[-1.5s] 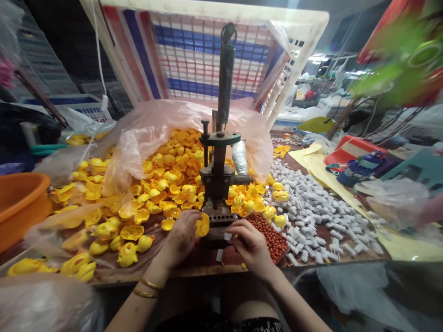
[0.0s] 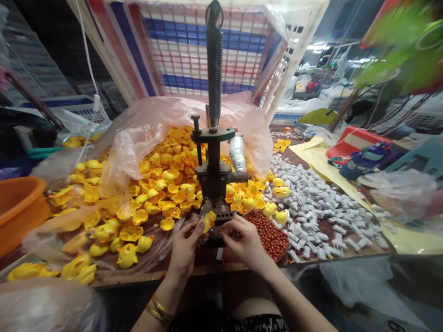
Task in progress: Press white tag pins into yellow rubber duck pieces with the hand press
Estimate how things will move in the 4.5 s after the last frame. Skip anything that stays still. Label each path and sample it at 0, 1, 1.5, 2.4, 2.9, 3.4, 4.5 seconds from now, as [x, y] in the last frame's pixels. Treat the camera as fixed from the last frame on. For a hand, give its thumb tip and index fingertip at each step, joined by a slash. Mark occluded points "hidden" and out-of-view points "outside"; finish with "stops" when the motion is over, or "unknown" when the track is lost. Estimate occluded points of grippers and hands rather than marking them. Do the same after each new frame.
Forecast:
tape-wrapped press lever: [237, 152] [237, 154] [241, 140] [238, 152] stops
yellow duck shell: [209, 220] [215, 209] [207, 210] hidden hidden hidden hidden
yellow duck shell: hidden hidden hidden [175, 224] [204, 237] [207, 232] [208, 221]
white tag pin: [206, 224] [211, 211] hidden hidden hidden hidden hidden
white tag pin: hidden hidden hidden [270, 190] [218, 237] hidden [205, 224]
left hand: [206, 224]/[204, 223] [211, 213]/[215, 210] [208, 211]/[206, 207] [175, 226]/[169, 229] [203, 235]/[202, 229] [207, 230]/[204, 218] [207, 226]/[208, 223]
right hand: [227, 230]/[224, 233] [244, 133]/[238, 142] [245, 114]/[235, 122] [271, 193]/[272, 191] [216, 245]/[214, 246] [215, 246]/[208, 240] [219, 230]/[214, 228]

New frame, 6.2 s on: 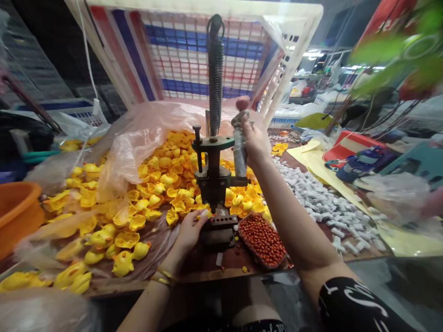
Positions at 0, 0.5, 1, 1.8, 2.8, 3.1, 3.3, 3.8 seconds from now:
tape-wrapped press lever: [240, 146] [238, 157] stops
yellow duck shell: hidden hidden [175, 222] [202, 240] [197, 222] [207, 223] [209, 225] [207, 227]
white tag pin: hidden hidden [279, 192] [210, 249] [193, 228] [204, 223] [206, 228] [205, 230]
left hand: [207, 215]/[207, 212] [183, 209]/[182, 204] [182, 228]/[178, 228] [202, 242]/[202, 236] [201, 230]/[197, 222] [206, 230]/[206, 223] [207, 231]/[208, 225] [205, 232]/[208, 229]
right hand: [244, 121]/[234, 129] [288, 185]/[285, 186] [282, 191]/[281, 187] [210, 238]/[220, 241] [263, 233]/[262, 238] [239, 228]/[230, 226] [216, 234]/[216, 234] [215, 235]/[212, 235]

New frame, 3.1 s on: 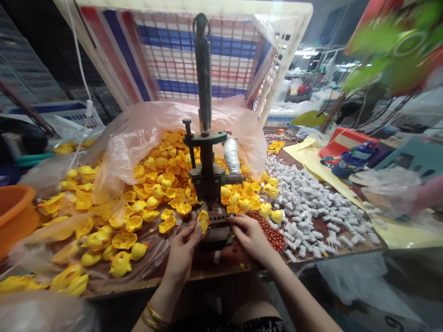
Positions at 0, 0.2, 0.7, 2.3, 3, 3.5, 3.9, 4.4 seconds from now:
yellow duck shell: hidden hidden hidden hidden [203, 231] [205, 228] [195, 223] [206, 223]
white tag pin: hidden hidden hidden hidden [212, 240] [203, 241] [191, 228] [202, 225]
right hand: [234, 225]/[225, 223] [212, 231]/[211, 231] [211, 232]/[208, 232] [294, 207]/[295, 204] [218, 231]/[224, 226] [201, 233]/[217, 235] [255, 223]/[251, 227] [214, 232]/[209, 231]

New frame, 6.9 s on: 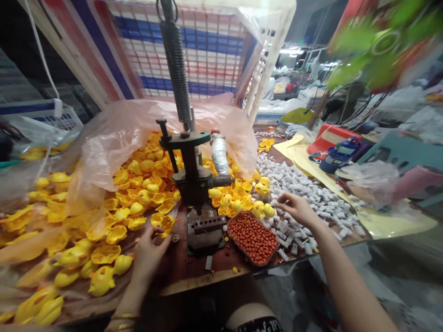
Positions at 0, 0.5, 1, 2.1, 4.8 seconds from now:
yellow duck shell: [163, 224] [193, 237] [188, 232] [191, 229] hidden
white tag pin: [275, 204] [204, 240] hidden [187, 234] hidden
left hand: [173, 232]/[165, 234] [189, 247]/[190, 241] [187, 246]/[193, 231] [185, 234]/[189, 232] unknown
right hand: [274, 204]/[276, 203] [206, 241]/[202, 237] [217, 241]/[208, 239] [198, 239]/[195, 236] [240, 220]/[241, 212]

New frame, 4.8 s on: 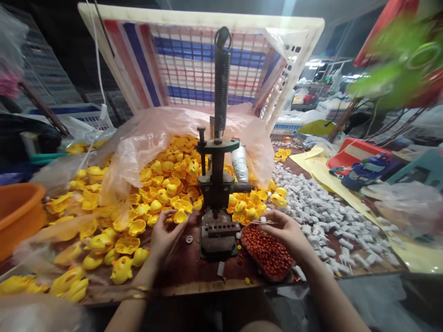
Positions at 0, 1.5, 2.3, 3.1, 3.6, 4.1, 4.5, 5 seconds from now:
tape-wrapped press lever: [239, 163] [239, 163] [239, 163] [249, 141] [240, 162] stops
yellow duck shell: hidden [206, 228] [210, 232] [217, 219] hidden hidden hidden hidden
yellow duck shell: hidden hidden hidden hidden hidden [192, 215] [192, 228] [212, 250]
white tag pin: [262, 220] [202, 234] [206, 236] [215, 222] hidden hidden hidden hidden
white tag pin: hidden hidden hidden hidden hidden hidden [300, 201] [227, 258]
right hand: [258, 227]/[259, 219] [258, 234]/[253, 235] [216, 243]/[220, 236] [251, 130]/[244, 136] [259, 156]/[255, 160] unknown

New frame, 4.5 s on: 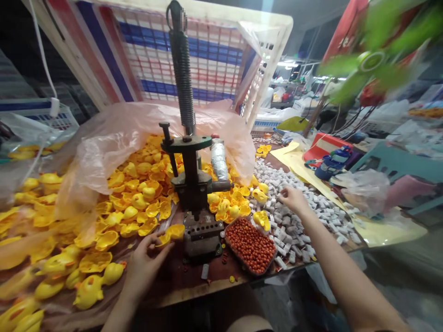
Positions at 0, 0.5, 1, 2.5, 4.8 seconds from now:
yellow duck shell: [171, 234] [191, 257] [190, 261] [193, 242] hidden
white tag pin: [280, 196] [208, 263] [202, 277] [189, 248] hidden
left hand: [172, 242]/[163, 245] [185, 266]/[183, 252] [184, 267]/[184, 251] [190, 251]/[187, 244] [150, 228]/[144, 223]
right hand: [282, 197]/[281, 194] [212, 263]/[200, 268] [205, 271]/[197, 272] [208, 252]/[205, 254] [266, 210]/[266, 206]

